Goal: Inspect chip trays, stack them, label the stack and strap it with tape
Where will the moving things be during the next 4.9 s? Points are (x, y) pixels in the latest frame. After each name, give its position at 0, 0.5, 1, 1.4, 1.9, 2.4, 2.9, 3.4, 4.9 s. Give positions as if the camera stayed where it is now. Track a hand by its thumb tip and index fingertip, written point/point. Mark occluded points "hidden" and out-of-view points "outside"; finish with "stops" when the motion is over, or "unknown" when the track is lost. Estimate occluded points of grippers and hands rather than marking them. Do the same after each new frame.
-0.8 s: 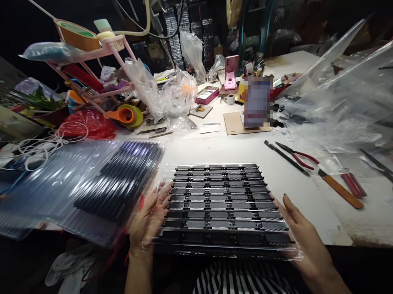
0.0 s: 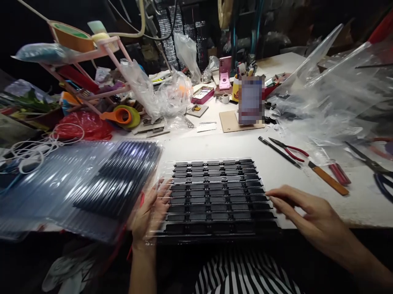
clear tray of black parts: (214, 198) (209, 200) (206, 198) (198, 183) stops
small black plastic module: hidden hidden (223, 165) (239, 164) (242, 160) (241, 159) (243, 154) (243, 156) (260, 157)
left hand: (156, 190)/(162, 177) (156, 191)/(161, 179) (159, 182)/(160, 175) (165, 180)/(162, 172) unknown
right hand: (272, 201)/(263, 195) (219, 174)/(222, 177) (232, 166)/(229, 165) (246, 163)/(246, 164) (251, 158)/(248, 160) (252, 156)/(248, 158) (252, 154)/(248, 157) (250, 154)/(246, 158) (269, 209)/(260, 193)

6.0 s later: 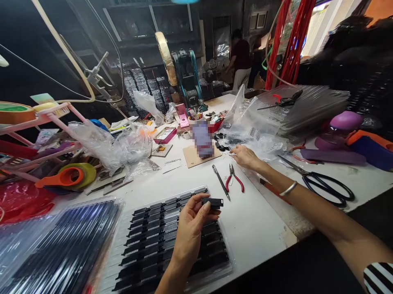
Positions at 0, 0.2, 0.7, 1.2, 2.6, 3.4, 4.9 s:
left hand: (210, 202)/(209, 197) (210, 203)/(210, 196) (214, 203)/(215, 199) (213, 205)/(213, 199) (213, 203)/(213, 198) (213, 203)/(212, 198) (216, 206)/(216, 202)
right hand: (232, 156)/(229, 155) (235, 156)/(230, 155) (238, 155)/(234, 152) (236, 156)/(231, 152) (232, 157)/(232, 157) (228, 155)/(225, 155) (222, 158)/(213, 158)

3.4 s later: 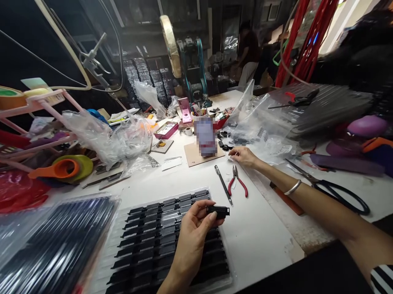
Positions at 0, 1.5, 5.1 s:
small black plastic module: (218, 212) (221, 216) (224, 220)
left hand: (216, 210)/(215, 204) (220, 215)/(219, 209) (222, 218)/(222, 216)
right hand: (232, 156)/(229, 156) (226, 159)/(215, 157) (229, 160)/(219, 163)

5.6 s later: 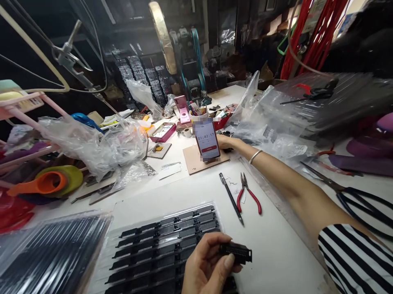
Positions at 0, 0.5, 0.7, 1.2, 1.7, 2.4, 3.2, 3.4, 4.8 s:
small black plastic module: (239, 260) (239, 258) (245, 270) (238, 253) (229, 243) (226, 250) (233, 251) (234, 250) (238, 249)
red-handled pliers: (247, 192) (247, 192) (247, 192) (247, 192) (247, 192) (247, 192) (247, 192) (247, 192) (254, 196)
thin dark pen-like tool: (232, 198) (232, 198) (232, 198) (232, 198) (232, 198) (233, 177) (246, 159) (251, 163) (251, 163)

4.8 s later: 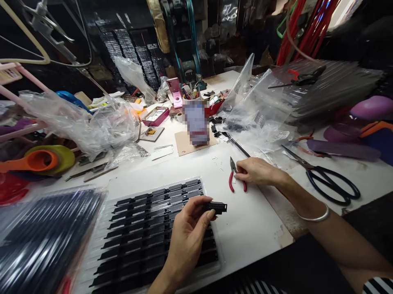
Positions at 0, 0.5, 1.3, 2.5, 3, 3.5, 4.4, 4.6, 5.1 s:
small black plastic module: (215, 207) (215, 208) (218, 212) (209, 199) (204, 201) (207, 207) (198, 201) stops
small black cover plate: hidden hidden hidden hidden hidden hidden (217, 185) (218, 190) (222, 199)
red-handled pliers: (236, 173) (238, 161) (237, 158) stops
orange-handled knife: (280, 188) (280, 188) (280, 183) (229, 216) (226, 223) (219, 228) (232, 205) (235, 200) (236, 211)
left hand: (214, 210)/(213, 201) (214, 210)/(213, 202) (218, 214)/(215, 204) (205, 208)/(202, 194) (203, 208)/(197, 195) (206, 214)/(205, 198) (199, 209)/(196, 204) (205, 208)/(196, 189) (210, 212)/(201, 183)
right hand: (239, 171)/(243, 174) (242, 157)/(242, 159) (277, 184)/(280, 182) (215, 215)/(215, 201) (210, 220)/(214, 212) (217, 212)/(218, 222) (221, 190)/(214, 183) (231, 193)/(233, 195) (220, 168)/(221, 169)

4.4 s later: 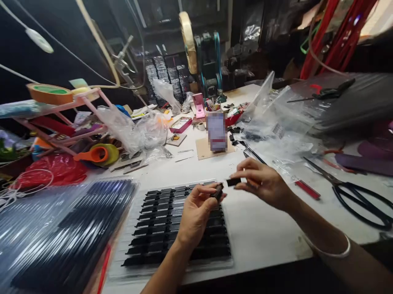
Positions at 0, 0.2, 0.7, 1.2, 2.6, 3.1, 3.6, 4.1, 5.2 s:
small black plastic module: (217, 193) (217, 194) (218, 196) (219, 198) (222, 198) (221, 201) (221, 199) (215, 195) (222, 194)
small black cover plate: (233, 181) (235, 186) (238, 196) (238, 196) hidden hidden hidden hidden (232, 185)
left hand: (218, 198)/(215, 196) (222, 201)/(215, 185) (227, 205)/(219, 181) (221, 196)/(220, 184) (221, 198)/(222, 184) (221, 198)/(223, 185) (221, 200)/(222, 185) (216, 195)/(215, 182) (226, 203)/(222, 181)
right hand: (237, 187)/(231, 181) (247, 197)/(249, 199) (237, 174)/(237, 175) (243, 170)/(241, 173) (224, 197)/(224, 199) (225, 197)/(225, 201) (228, 199)/(223, 205) (234, 201)/(217, 203) (232, 189)/(229, 184)

